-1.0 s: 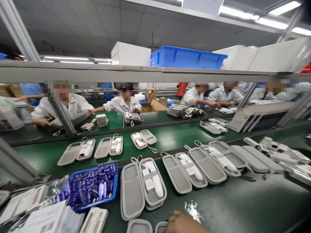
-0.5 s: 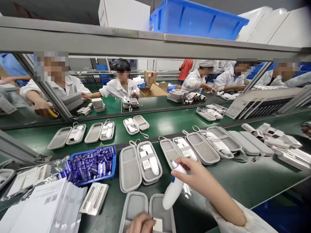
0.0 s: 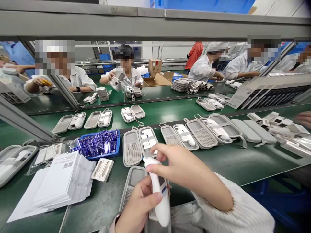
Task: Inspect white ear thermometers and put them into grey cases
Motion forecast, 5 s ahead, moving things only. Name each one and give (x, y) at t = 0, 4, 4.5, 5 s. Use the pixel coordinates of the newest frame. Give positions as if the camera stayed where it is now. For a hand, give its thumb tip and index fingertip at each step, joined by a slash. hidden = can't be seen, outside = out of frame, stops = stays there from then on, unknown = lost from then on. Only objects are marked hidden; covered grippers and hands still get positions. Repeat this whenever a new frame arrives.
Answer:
white ear thermometer: (158, 189) (166, 206) (167, 206) (169, 206)
left hand: (161, 192)/(166, 178) (168, 218)/(175, 204) (172, 223)/(177, 207) outside/(182, 213)

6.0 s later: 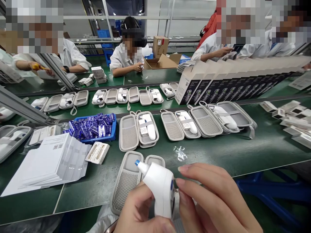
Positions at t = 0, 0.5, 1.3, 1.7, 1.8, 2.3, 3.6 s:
white ear thermometer: (160, 191) (158, 185) (158, 182) (158, 182) (158, 183) (143, 172) (166, 186)
left hand: (171, 229)/(170, 188) (175, 217)/(175, 186) (171, 210)/(172, 186) (171, 211)/(173, 184) (173, 211)/(173, 185) (142, 173)/(147, 160) (168, 208)/(163, 172)
right hand: (182, 183)/(176, 183) (181, 174)/(172, 174) (174, 173)/(171, 171) (175, 170)/(172, 174) (175, 169)/(174, 174) (182, 196)/(191, 211) (171, 187)/(168, 173)

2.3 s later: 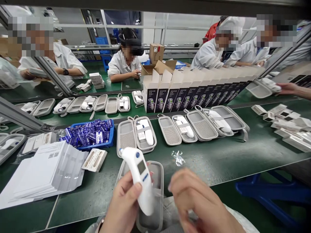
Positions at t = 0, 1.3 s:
white ear thermometer: (141, 179) (164, 193)
left hand: (140, 180)/(145, 166) (167, 217)/(161, 178)
right hand: (179, 204)/(188, 219) (169, 194)/(166, 180)

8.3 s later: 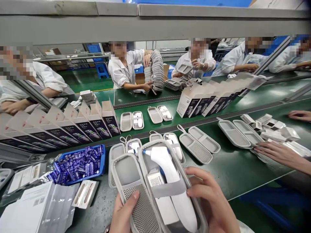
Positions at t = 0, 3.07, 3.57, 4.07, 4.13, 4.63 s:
white ear thermometer: (174, 184) hidden (190, 109) stops
grey zip case: (155, 193) hidden (194, 108) stops
white ear thermometer: (175, 146) (175, 146) (175, 147) (188, 146) (191, 147) (167, 178)
grey zip case: (167, 146) (167, 146) (167, 148) (179, 151) (182, 152) (161, 187)

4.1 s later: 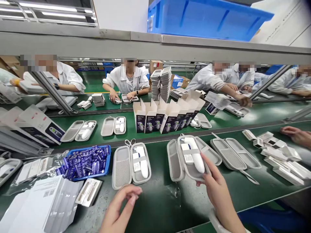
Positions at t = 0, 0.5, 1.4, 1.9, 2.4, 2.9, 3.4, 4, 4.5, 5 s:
white ear thermometer: (195, 155) (173, 179) (164, 185) (174, 182) (164, 223) (162, 231) (163, 228) (184, 176) (152, 215) outside
grey zip case: (188, 159) (169, 185) (167, 188) (156, 200) outside outside outside (141, 218) (137, 216) (137, 216)
left hand: (133, 194)/(138, 191) (157, 194)/(144, 162) (147, 186)/(139, 163) (141, 201)/(120, 172) (129, 206)/(140, 196) (151, 228)/(146, 201) outside/(146, 200) (151, 226)/(147, 195) (146, 232)/(156, 215) outside
right hand: (201, 172)/(199, 156) (206, 210)/(192, 196) (197, 209)/(178, 205) (193, 209)/(185, 188) unknown

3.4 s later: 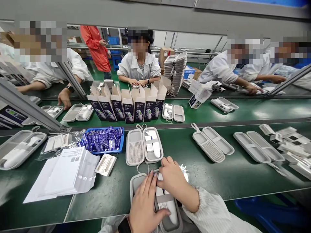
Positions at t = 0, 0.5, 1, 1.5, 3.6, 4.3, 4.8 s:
white ear thermometer: (170, 202) (199, 158) (166, 186) (164, 200) (169, 225) (170, 229) outside
grey zip case: (155, 204) (153, 190) (150, 187) stops
left hand: (165, 213)/(157, 176) (163, 196)/(159, 172) (165, 194)/(171, 184) (158, 204)/(166, 201) outside/(179, 232) unknown
right hand: (159, 178)/(161, 176) (186, 157)/(198, 159) (172, 169)/(169, 164) (173, 191)/(166, 188) unknown

